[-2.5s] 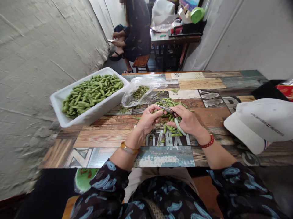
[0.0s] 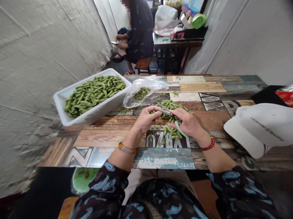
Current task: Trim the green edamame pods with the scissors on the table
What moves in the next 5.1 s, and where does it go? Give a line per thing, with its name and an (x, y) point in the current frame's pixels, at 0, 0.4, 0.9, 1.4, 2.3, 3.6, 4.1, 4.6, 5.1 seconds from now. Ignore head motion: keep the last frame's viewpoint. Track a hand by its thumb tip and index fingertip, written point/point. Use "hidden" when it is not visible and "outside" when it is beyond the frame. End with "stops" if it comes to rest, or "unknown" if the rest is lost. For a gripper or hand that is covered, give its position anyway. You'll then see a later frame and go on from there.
scissors with pale green handles: (171, 116) (170, 117) (170, 118) (171, 118) (172, 116) (179, 113) (180, 113) (179, 111) (177, 114)
handful of green edamame pods: (153, 113) (154, 113) (154, 114) (154, 113) (154, 116) (156, 118) (166, 125) (161, 118) (154, 118)
left hand: (164, 113)/(161, 112) (164, 114)/(161, 112) (165, 115)/(163, 116) (165, 115)/(162, 114) (163, 111)/(159, 110) (165, 111)/(162, 114) (172, 129)/(173, 129) (170, 120)/(167, 120) (162, 111)/(162, 108)
right hand: (169, 124)/(167, 112) (168, 125)/(166, 113) (168, 126)/(166, 115) (168, 126)/(167, 115) (167, 126)/(167, 112) (172, 119)/(173, 108) (173, 117)/(174, 107) (173, 118)/(174, 107) (171, 120)/(172, 109)

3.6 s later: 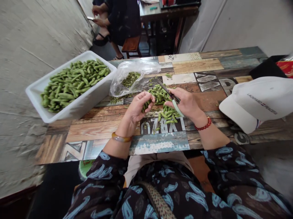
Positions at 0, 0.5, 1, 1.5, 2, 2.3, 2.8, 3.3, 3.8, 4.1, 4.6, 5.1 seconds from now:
scissors with pale green handles: (172, 97) (173, 96) (171, 95) (169, 98) (169, 98) (165, 101) (166, 100) (163, 102) (164, 101) (163, 102) (169, 100) (165, 100)
handful of green edamame pods: (146, 105) (159, 111) (153, 104) (144, 105) (143, 100) (145, 99) (145, 99) (144, 98) (148, 102) (148, 101) (142, 96) (144, 98)
left hand: (154, 97)/(153, 99) (165, 114)/(165, 115) (161, 105)/(158, 105) (151, 96)/(152, 94) (151, 94)/(153, 96) (154, 97)/(154, 100) (155, 98)/(156, 97) (153, 96)/(155, 95) (159, 100)/(157, 105) (158, 101)/(158, 104) (152, 95)/(149, 95) (155, 96)/(149, 96)
right hand: (164, 104)/(165, 92) (165, 102)/(165, 91) (165, 103)/(165, 91) (163, 106)/(163, 94) (163, 106)/(163, 94) (162, 110)/(160, 97) (163, 108)/(161, 96) (163, 110)/(159, 99) (163, 110)/(159, 99) (163, 111)/(160, 100) (163, 106)/(163, 96) (161, 111)/(160, 98)

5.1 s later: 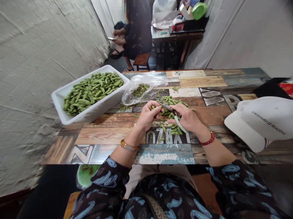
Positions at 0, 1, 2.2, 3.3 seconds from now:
scissors with pale green handles: (172, 111) (174, 111) (173, 114) (184, 106)
handful of green edamame pods: (153, 108) (161, 117) (162, 116) (100, 80)
left hand: (164, 107)/(158, 107) (169, 110)/(165, 112) (171, 109)/(166, 111) (103, 80)/(105, 74)
right hand: (168, 122)/(168, 109) (170, 115)/(169, 108) (170, 115)/(169, 110) (177, 109)/(178, 104)

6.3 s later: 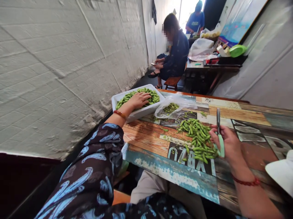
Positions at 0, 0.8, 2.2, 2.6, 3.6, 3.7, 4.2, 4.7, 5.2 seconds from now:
scissors with pale green handles: (219, 131) (203, 131) (213, 155) (199, 139) (195, 132) stops
small bunch of green edamame pods: hidden hidden (196, 155) (178, 141) (183, 126) (182, 126) (183, 128) (181, 127) (181, 122)
left hand: (148, 101)/(151, 97) (188, 131)/(192, 122) (193, 164)/(195, 155) (180, 143)/(179, 143) (191, 126)/(189, 126) (191, 128)/(190, 129) (192, 129)/(191, 131) (189, 129)/(189, 130) (185, 123)/(181, 122)
right hand: (210, 132)/(213, 127) (202, 133)/(204, 127) (207, 162)/(207, 148) (191, 142)/(193, 130) (190, 139)/(191, 126) (189, 140)/(190, 126) (188, 141)/(189, 127) (190, 139)/(189, 128) (189, 139)/(191, 126)

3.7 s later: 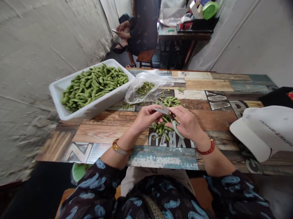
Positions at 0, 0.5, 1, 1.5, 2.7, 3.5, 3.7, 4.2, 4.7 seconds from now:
scissors with pale green handles: (170, 115) (169, 116) (170, 116) (171, 115) (176, 113) (177, 114) (173, 116) stops
small bunch of green edamame pods: (157, 112) (158, 114) (156, 113) (154, 108) (139, 104) (149, 109) (155, 111) (155, 113) (157, 111)
left hand: (166, 112)/(166, 113) (167, 114)/(167, 115) (165, 114)/(164, 114) (158, 108)/(155, 107) (144, 103)/(144, 107) (152, 108)/(150, 110) (159, 111)/(158, 110) (163, 115)/(162, 115) (162, 113)/(159, 114)
right hand: (166, 124)/(165, 110) (165, 126)/(164, 111) (167, 124)/(165, 112) (166, 124)/(167, 109) (170, 120)/(172, 109) (169, 121)/(171, 109) (167, 124)/(169, 110) (164, 127)/(164, 113) (166, 124)/(167, 113)

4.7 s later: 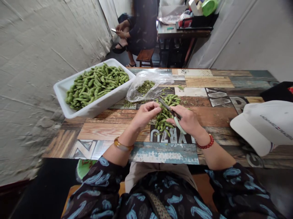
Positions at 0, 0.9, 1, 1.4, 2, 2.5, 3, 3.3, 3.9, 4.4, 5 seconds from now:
scissors with pale green handles: (172, 113) (171, 112) (172, 112) (176, 112) (177, 110) (177, 111) (170, 113) (169, 114) (170, 114) (170, 111) (171, 111)
small bunch of green edamame pods: (158, 107) (155, 105) (156, 104) (149, 106) (160, 116) (157, 109) (153, 107) (154, 109) (153, 109) stops
left hand: (163, 109)/(159, 111) (160, 106)/(157, 107) (160, 107)/(157, 107) (151, 103)/(149, 103) (163, 117)/(161, 117) (161, 108)/(159, 109) (162, 109)/(159, 108) (165, 112)/(160, 112) (163, 110)/(157, 111) (160, 107)/(156, 107) (160, 108)/(156, 107)
right hand: (167, 120)/(167, 109) (165, 123)/(167, 110) (165, 122)/(167, 110) (168, 117)/(169, 107) (170, 115)/(171, 105) (169, 117)/(170, 106) (166, 124)/(166, 110) (165, 124)/(165, 110) (166, 122)/(166, 112) stops

